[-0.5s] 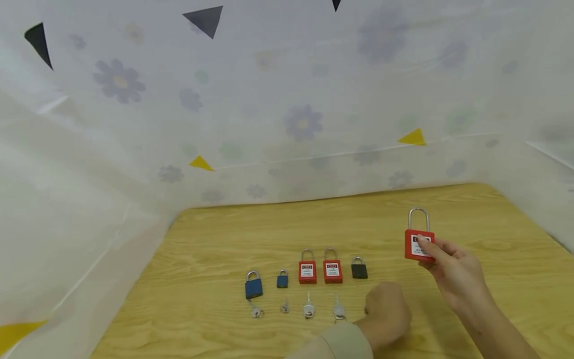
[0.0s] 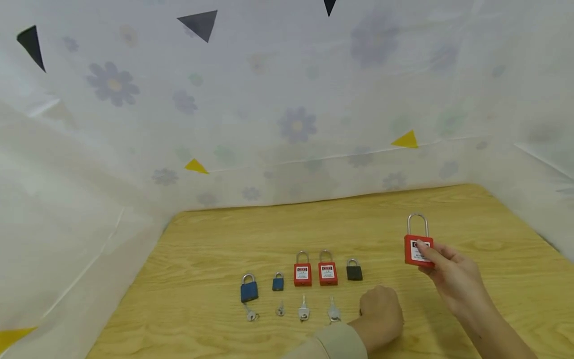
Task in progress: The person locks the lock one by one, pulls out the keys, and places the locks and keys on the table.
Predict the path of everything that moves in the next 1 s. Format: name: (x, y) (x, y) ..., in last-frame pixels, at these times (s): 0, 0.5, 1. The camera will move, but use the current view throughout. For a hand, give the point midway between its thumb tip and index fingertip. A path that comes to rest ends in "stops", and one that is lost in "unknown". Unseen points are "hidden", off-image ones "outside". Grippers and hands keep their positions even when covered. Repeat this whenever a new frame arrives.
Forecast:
red padlock with white label: (419, 249) (415, 252) (389, 257)
left hand: (393, 315) (390, 305) (339, 288)
right hand: (423, 244) (415, 244) (393, 253)

